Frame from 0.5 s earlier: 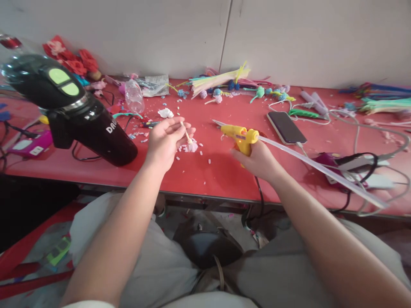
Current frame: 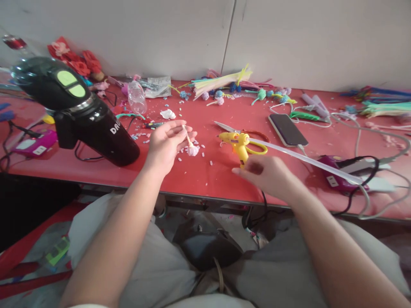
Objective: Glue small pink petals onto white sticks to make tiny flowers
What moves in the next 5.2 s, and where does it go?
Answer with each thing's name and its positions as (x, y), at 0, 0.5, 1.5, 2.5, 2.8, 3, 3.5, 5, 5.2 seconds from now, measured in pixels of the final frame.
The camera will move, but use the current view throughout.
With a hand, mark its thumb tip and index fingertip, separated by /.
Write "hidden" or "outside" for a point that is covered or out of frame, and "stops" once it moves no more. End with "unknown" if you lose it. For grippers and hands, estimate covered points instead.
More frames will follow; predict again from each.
white stick with pink flower head: (191, 144) (194, 147) (207, 154) (210, 155) (210, 155) (209, 153) (206, 148) (214, 153) (210, 150)
left hand: (187, 131)/(185, 124) (190, 133)/(188, 127) (202, 140)/(198, 134) (204, 142)/(202, 135) (205, 142)/(202, 135) (203, 141)/(200, 134) (197, 142)/(199, 135) (212, 144)/(209, 136) (207, 141)/(205, 133)
right hand: (231, 168)/(247, 173) (215, 161)/(214, 166) (218, 158)/(213, 162) (216, 157)/(226, 164) (216, 158)/(227, 163) (221, 156)/(226, 161) (226, 158)/(229, 162) (222, 167)/(227, 156) (223, 168)/(231, 159)

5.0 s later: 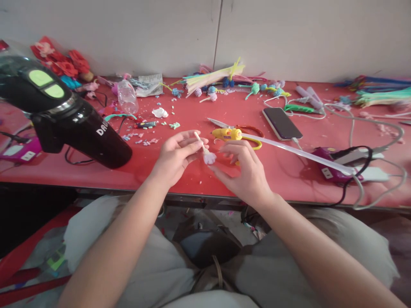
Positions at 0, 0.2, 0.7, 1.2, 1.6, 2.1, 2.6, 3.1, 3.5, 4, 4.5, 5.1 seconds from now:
yellow hot glue gun: (230, 134) (230, 134) (230, 134) (230, 134) (230, 134) (230, 134) (230, 134) (234, 140) (236, 143) (235, 146) stops
white stick with pink flower head: (205, 151) (202, 148) (190, 145) (198, 145) (210, 151) (214, 154) (211, 150) (202, 143) (198, 137) (199, 139) (199, 139) (197, 136)
left hand: (202, 142)/(200, 134) (198, 139)/(196, 131) (189, 137)/(187, 130) (196, 136)/(191, 128) (209, 144)/(202, 137) (215, 147)/(208, 140) (212, 143)/(206, 134) (202, 136)/(198, 126) (197, 129)/(194, 120) (199, 130)/(196, 121) (199, 129)/(196, 121) (197, 127)/(194, 119)
right hand: (214, 165)/(217, 154) (215, 166)/(222, 157) (225, 173)/(236, 189) (221, 173)/(229, 184) (217, 162)/(215, 163) (215, 160)/(218, 164) (218, 164)/(221, 165) unknown

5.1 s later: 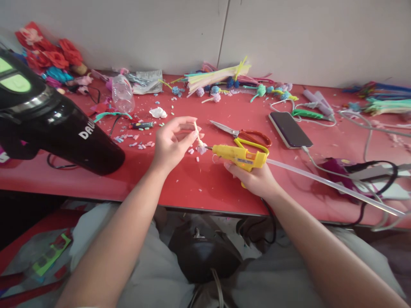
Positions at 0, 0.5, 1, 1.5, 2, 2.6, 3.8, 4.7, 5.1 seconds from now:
yellow hot glue gun: (242, 157) (235, 140) (232, 136) stops
white stick with pink flower head: (200, 142) (188, 136) (188, 136) (187, 139) (209, 162) (213, 170) (210, 156) (211, 155) (211, 152)
small pink petal: hidden hidden hidden hidden (223, 154) (220, 155) (219, 160) (217, 159) hidden
left hand: (200, 133)/(196, 122) (186, 125)/(181, 114) (188, 125)/(182, 115) (187, 127)/(181, 116) (215, 148)/(210, 139) (224, 156)/(217, 148) (214, 145)/(210, 136) (211, 144)/(207, 135) (210, 143)/(205, 133)
right hand: (225, 162)/(224, 164) (226, 152)/(231, 148) (228, 163)/(221, 163) (201, 160)/(200, 164) (226, 149)/(226, 158) (221, 151)/(224, 161) (221, 154)/(225, 171) (219, 155)/(226, 170) (221, 158)/(222, 162)

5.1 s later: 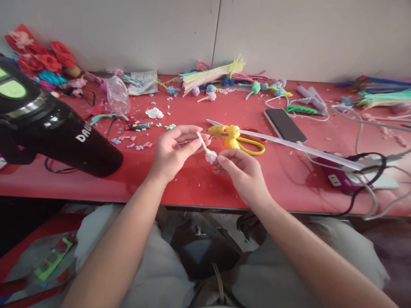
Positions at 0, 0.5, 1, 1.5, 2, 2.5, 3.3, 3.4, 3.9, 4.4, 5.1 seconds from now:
yellow hot glue gun: (227, 134) (227, 134) (227, 134) (227, 134) (227, 134) (228, 136) (233, 150) (233, 150) (233, 150) (232, 150) (230, 137)
white stick with pink flower head: (207, 151) (210, 149) (211, 150) (211, 153) (203, 147) (196, 146) (192, 141) (192, 141) (193, 141) (193, 140) (181, 133)
left hand: (206, 142)/(201, 132) (210, 147)/(205, 129) (213, 148)/(206, 132) (213, 151)/(210, 136) (205, 145)/(201, 131) (200, 138)/(195, 133) (192, 135)/(191, 130) (193, 135)/(191, 130) (194, 134)/(193, 129) (193, 134)/(192, 129) (181, 123)/(178, 119)
right hand: (218, 156)/(219, 160) (217, 155)/(218, 159) (216, 156)/(219, 162) (214, 155)/(220, 164) (229, 151)/(230, 163) (223, 147)/(232, 152) (221, 158)/(223, 161) (222, 158)/(221, 160) (222, 159)/(221, 160) (222, 160)/(221, 159) (222, 151)/(232, 151)

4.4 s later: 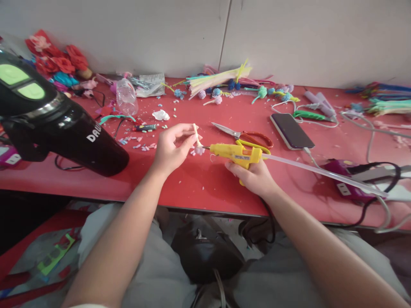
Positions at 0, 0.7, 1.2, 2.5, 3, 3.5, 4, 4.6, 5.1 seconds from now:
yellow hot glue gun: (238, 154) (236, 141) stops
white stick with pink flower head: (198, 143) (188, 136) (184, 133) (198, 149) (205, 164) (205, 164) (204, 164) (206, 166) (209, 166)
left hand: (199, 136)/(198, 131) (188, 126)/(185, 122) (184, 122)/(180, 118) (203, 142)/(197, 137) (205, 154)/(202, 148) (206, 155)/(203, 149) (206, 155)/(202, 149) (211, 156)/(206, 152) (214, 158)/(209, 154)
right hand: (227, 163)/(226, 163) (227, 154)/(237, 154) (214, 163)/(211, 167) (224, 169)/(225, 168) (223, 172)/(222, 161) (222, 171)/(221, 168) (223, 170)/(223, 165) (224, 168)/(226, 163) (227, 168)/(223, 172)

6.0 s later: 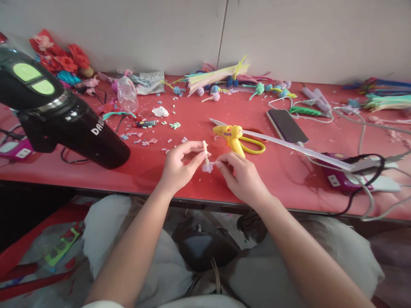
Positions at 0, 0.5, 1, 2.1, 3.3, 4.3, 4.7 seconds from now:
yellow hot glue gun: (231, 134) (231, 134) (231, 134) (231, 134) (231, 134) (226, 152) (226, 153)
white stick with pink flower head: (207, 161) (207, 161) (207, 159) (207, 159) (200, 152) (187, 148) (187, 148)
left hand: (210, 152)/(207, 148) (210, 152)/(207, 148) (207, 151)/(206, 147) (208, 154)/(208, 148) (201, 144)/(196, 141) (186, 141)/(183, 137) (185, 142)/(183, 137)
right hand: (219, 163)/(217, 168) (217, 165)/(215, 171) (217, 167)/(215, 171) (218, 168)/(216, 171) (230, 150)/(239, 148) (222, 162)/(228, 171) (222, 163)/(229, 172)

